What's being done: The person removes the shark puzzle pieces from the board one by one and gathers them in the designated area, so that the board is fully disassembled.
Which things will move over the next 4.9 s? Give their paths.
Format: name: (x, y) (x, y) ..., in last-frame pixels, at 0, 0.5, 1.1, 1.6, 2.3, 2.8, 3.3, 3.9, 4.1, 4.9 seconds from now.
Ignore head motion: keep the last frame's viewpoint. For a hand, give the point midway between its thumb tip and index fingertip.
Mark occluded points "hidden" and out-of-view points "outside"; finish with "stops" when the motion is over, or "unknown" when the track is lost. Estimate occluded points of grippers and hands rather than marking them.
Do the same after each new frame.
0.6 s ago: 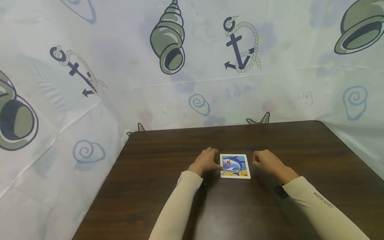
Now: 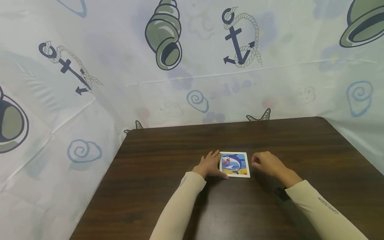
right hand: (247, 164) (243, 157) (236, 157) (237, 156) (237, 157) (237, 155) stops

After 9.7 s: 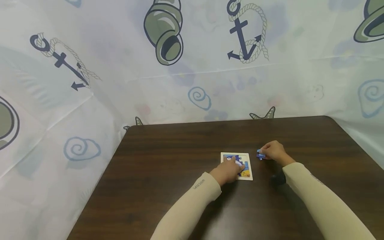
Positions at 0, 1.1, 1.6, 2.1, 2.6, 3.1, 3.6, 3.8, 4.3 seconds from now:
light blue corner puzzle piece: (261, 154) (283, 160) stops
left hand: (237, 171) (237, 171) (234, 170) (231, 170) (223, 167) stops
right hand: (255, 152) (277, 158) (279, 158) (258, 149) (229, 155) stops

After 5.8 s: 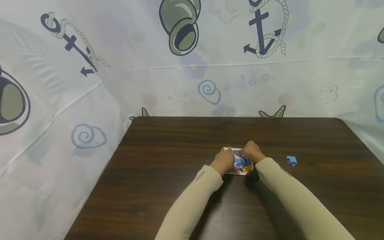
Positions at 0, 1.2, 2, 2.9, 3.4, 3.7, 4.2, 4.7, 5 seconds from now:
dark blue puzzle piece: (238, 153) (237, 152) (241, 150) (274, 160) (276, 161) stops
right hand: (235, 155) (233, 152) (236, 151) (269, 160) (269, 158) (260, 154) (266, 159) (263, 156) (241, 151)

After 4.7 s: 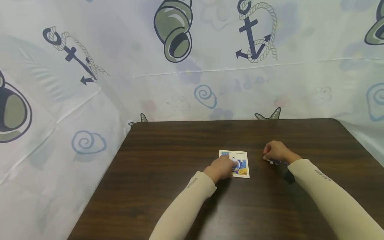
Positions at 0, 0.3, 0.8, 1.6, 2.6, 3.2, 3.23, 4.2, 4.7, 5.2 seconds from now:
blue, white and red puzzle piece: (225, 154) (225, 154) (225, 154) (224, 154) (225, 154) (258, 155) (258, 155) (257, 159) stops
left hand: (230, 170) (227, 166) (219, 163) stops
right hand: (258, 157) (236, 153) (225, 153) (222, 153) (221, 153) (252, 153) (252, 154) (254, 159) (251, 159) unknown

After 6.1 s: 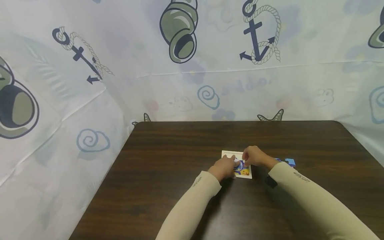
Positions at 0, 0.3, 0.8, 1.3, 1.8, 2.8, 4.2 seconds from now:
left hand: (233, 169) (233, 169) (232, 169) (226, 172) (226, 174) (227, 172) (242, 178)

